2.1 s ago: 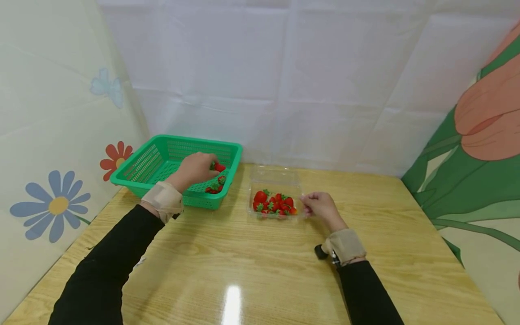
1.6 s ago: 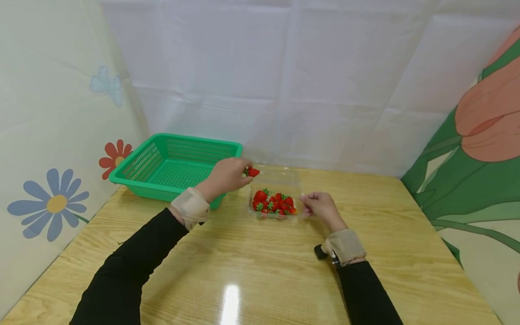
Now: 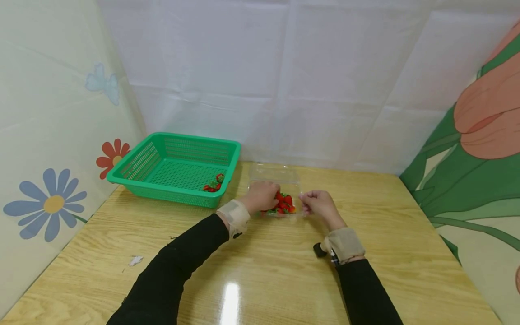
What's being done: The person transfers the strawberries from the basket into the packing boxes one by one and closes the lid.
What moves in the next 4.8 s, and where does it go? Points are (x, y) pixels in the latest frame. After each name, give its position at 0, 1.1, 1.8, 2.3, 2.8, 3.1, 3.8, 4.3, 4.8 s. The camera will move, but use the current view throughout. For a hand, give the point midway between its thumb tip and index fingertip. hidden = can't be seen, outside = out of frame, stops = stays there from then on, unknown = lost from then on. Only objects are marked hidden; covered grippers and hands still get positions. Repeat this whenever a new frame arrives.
left hand: (288, 198) (279, 185) (230, 166) (218, 175) (219, 185) (219, 187) (220, 188) (220, 190) (218, 184)

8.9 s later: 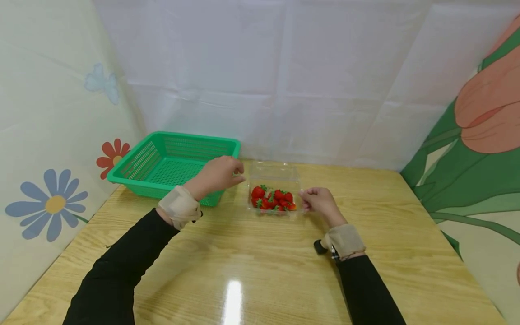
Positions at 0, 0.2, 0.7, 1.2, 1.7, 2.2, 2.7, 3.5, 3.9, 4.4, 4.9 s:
left hand: (254, 178) (241, 174) (225, 178) (222, 187) (223, 190) stops

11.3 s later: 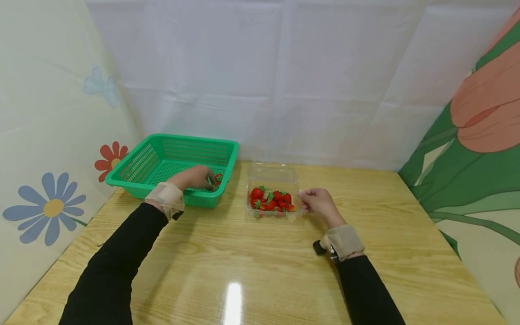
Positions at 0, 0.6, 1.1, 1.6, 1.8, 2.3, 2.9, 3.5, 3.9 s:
small orange-red strawberry: hidden hidden hidden hidden hidden (208, 188) (221, 175) (248, 180) (259, 193)
left hand: (226, 188) (223, 195) (226, 195) (226, 195) (225, 198) (221, 192) (234, 178) (261, 185) (269, 196)

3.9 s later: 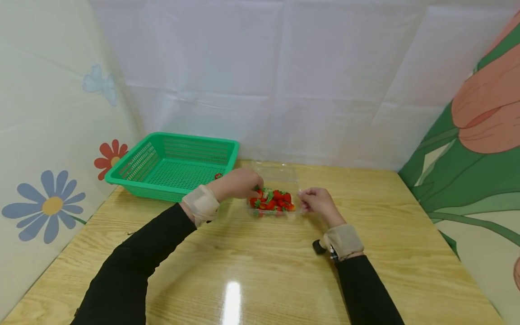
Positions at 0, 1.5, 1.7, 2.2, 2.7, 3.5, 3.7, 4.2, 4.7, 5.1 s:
left hand: (269, 195) (267, 204) (270, 203) (262, 188) (239, 173) (229, 188) (228, 189) (225, 191) stops

